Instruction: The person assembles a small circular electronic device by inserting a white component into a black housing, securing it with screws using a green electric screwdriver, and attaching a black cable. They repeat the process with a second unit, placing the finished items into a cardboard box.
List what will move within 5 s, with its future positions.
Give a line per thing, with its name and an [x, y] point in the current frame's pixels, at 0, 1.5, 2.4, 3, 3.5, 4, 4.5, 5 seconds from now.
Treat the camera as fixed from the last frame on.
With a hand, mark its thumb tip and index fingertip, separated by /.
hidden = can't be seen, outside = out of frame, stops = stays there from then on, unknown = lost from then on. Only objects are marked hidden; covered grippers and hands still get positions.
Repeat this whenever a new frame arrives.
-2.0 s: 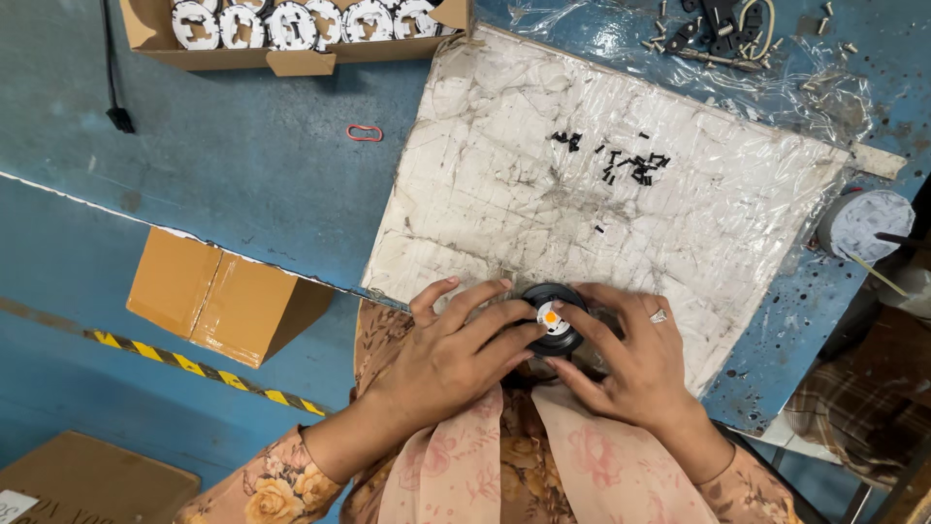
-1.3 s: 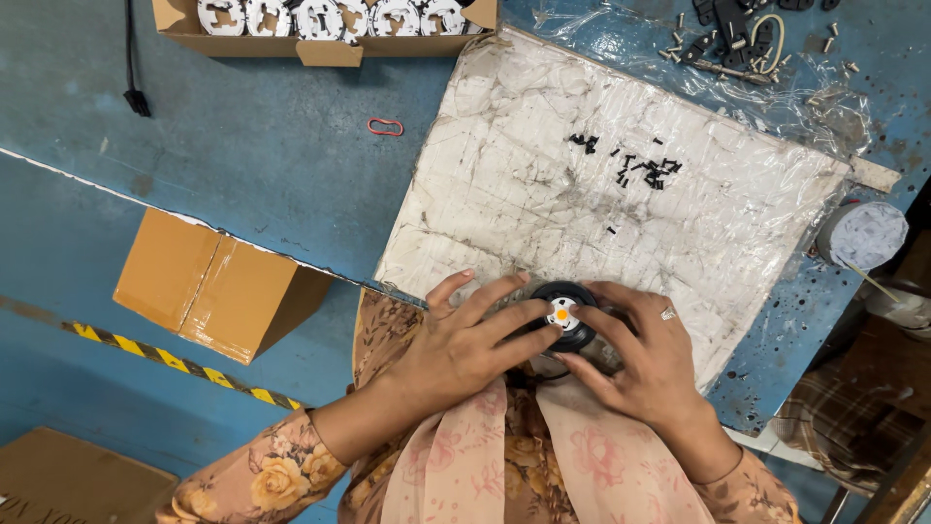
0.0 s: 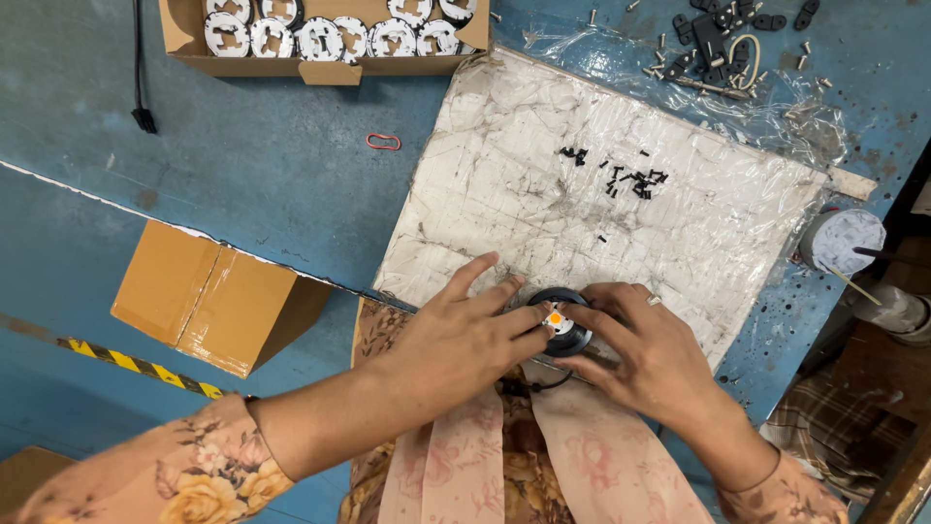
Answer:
left hand: [506, 348]/[531, 336] [508, 340]/[546, 322] [519, 349]/[537, 325] [534, 307]/[543, 306] [541, 299]/[548, 296] [550, 296]/[548, 298] [537, 307]/[543, 303] [540, 327]/[553, 290]
right hand: [552, 359]/[554, 297] [548, 347]/[547, 300] [551, 348]/[572, 295] [547, 345]/[584, 279] [559, 345]/[590, 288] [561, 344]/[587, 289] [563, 345]/[590, 297] [555, 337]/[564, 304]

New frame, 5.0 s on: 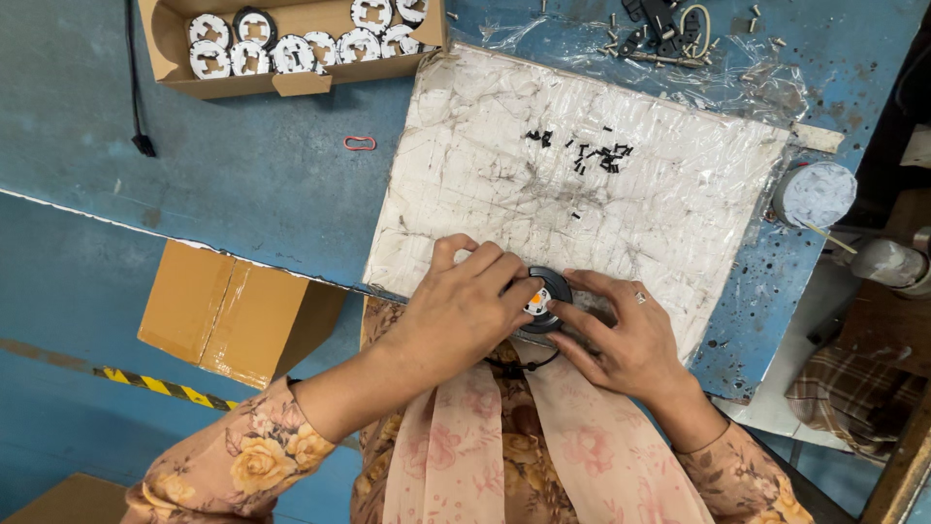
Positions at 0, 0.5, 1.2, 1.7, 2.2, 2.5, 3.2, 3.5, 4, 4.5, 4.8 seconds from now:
left hand: [525, 320]/[534, 284] [529, 323]/[538, 288] [514, 317]/[521, 308] [516, 315]/[523, 306] [510, 314]/[524, 304] [511, 317]/[520, 309] [507, 340]/[516, 309] [498, 323]/[518, 312] [501, 325]/[536, 310] [498, 329]/[535, 310] [496, 334]/[540, 315]
right hand: [542, 330]/[545, 296] [535, 327]/[540, 291] [536, 329]/[549, 278] [541, 329]/[545, 290] [556, 338]/[557, 291] [549, 342]/[545, 303] [554, 336]/[544, 297] [555, 342]/[539, 300] [550, 332]/[561, 286] stops

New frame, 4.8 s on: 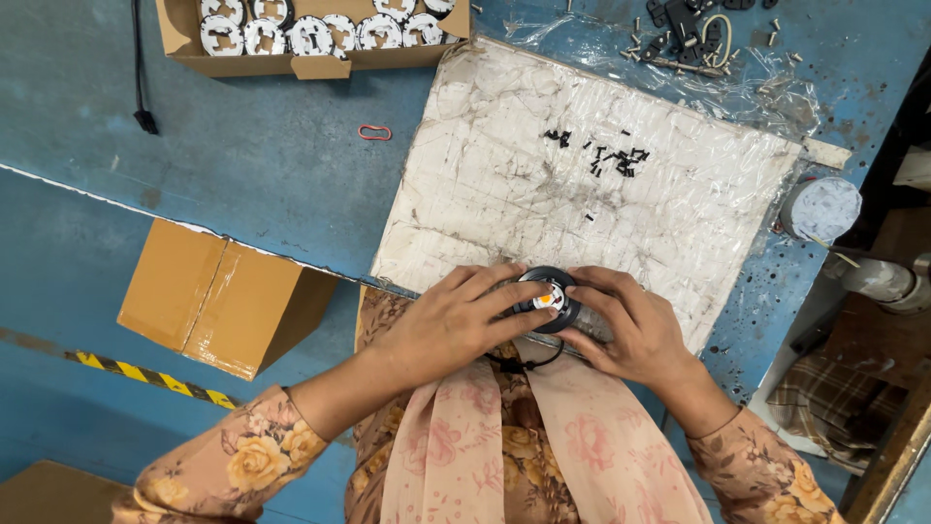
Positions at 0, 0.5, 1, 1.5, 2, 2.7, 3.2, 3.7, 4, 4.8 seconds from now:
left hand: [502, 330]/[548, 312] [501, 333]/[547, 314] [499, 334]/[541, 317] [497, 329]/[542, 316] [496, 323]/[539, 312] [524, 325]/[527, 302] [528, 307]/[536, 303] [541, 321]/[538, 296] [537, 317]/[545, 288] [532, 315]/[543, 295]
right hand: [552, 325]/[567, 279] [558, 329]/[560, 290] [559, 338]/[550, 297] [559, 340]/[551, 300] [559, 338]/[553, 301] [554, 334]/[577, 284] [553, 330]/[575, 283] [552, 330]/[575, 280] [553, 330]/[574, 279] [553, 329]/[564, 291]

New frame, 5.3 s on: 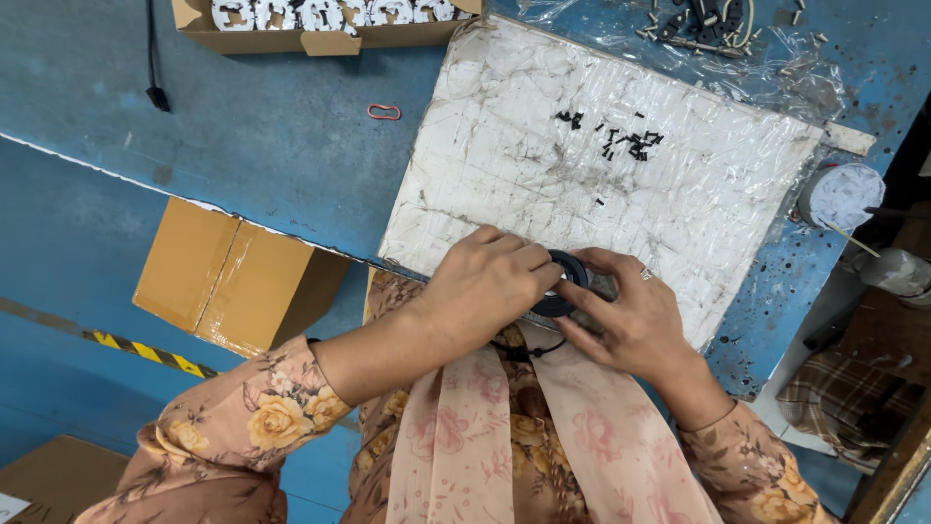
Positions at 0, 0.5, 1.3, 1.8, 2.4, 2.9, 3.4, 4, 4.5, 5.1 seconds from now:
left hand: [529, 285]/[541, 279] [545, 276]/[548, 272] [533, 284]/[539, 280] [533, 287]/[536, 283] [533, 288]/[540, 280] [540, 288]/[553, 273] [526, 295]/[537, 287] [544, 297]/[551, 281] [540, 285]/[545, 277] [538, 305]/[539, 280]
right hand: [562, 317]/[562, 284] [563, 321]/[562, 285] [561, 322]/[560, 286] [561, 324]/[564, 290] [561, 316]/[581, 265] stops

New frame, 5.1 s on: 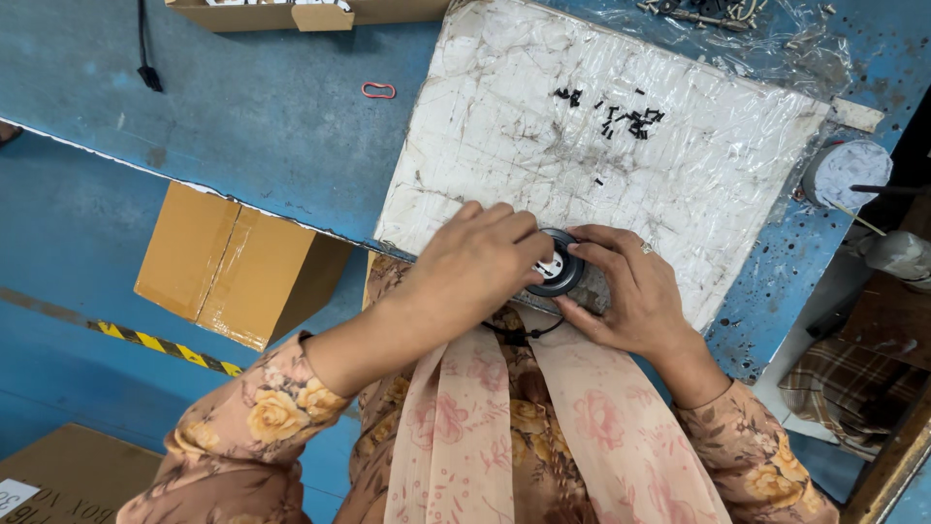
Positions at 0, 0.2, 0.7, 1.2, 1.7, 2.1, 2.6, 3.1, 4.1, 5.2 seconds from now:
left hand: [536, 284]/[537, 259] [535, 270]/[549, 257] [537, 271]/[545, 259] [530, 272]/[540, 260] [536, 271]/[548, 247] [512, 278]/[535, 268] [502, 280]/[544, 288] [520, 285]/[562, 279] [535, 265]/[552, 263] [536, 266]/[546, 261]
right hand: [558, 297]/[578, 243] [560, 296]/[573, 249] [562, 298]/[565, 267] [561, 300]/[558, 266] [563, 293]/[577, 247] [564, 294]/[579, 249] [561, 298]/[576, 247] [554, 292]/[570, 235] [557, 292]/[575, 238] [549, 286]/[571, 229]

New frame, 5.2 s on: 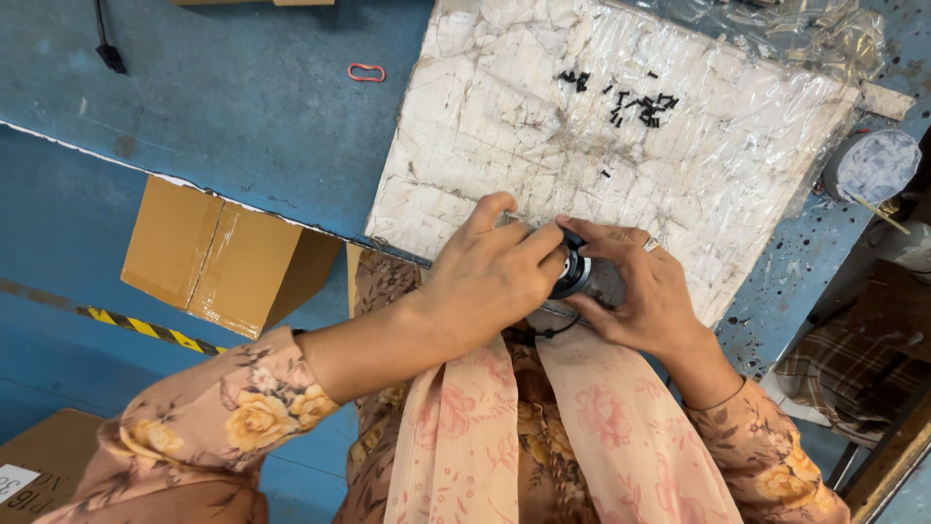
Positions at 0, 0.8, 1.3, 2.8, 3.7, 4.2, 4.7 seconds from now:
left hand: [537, 267]/[547, 261] [518, 283]/[535, 286] [525, 289]/[545, 280] [521, 314]/[549, 292] [528, 304]/[560, 291] [520, 306]/[554, 292] [536, 298]/[564, 290]
right hand: [550, 289]/[575, 231] [555, 286]/[580, 240] [563, 286]/[589, 242] [539, 305]/[576, 236] [550, 303]/[582, 245] [557, 321]/[584, 249] [664, 121]/[666, 102]

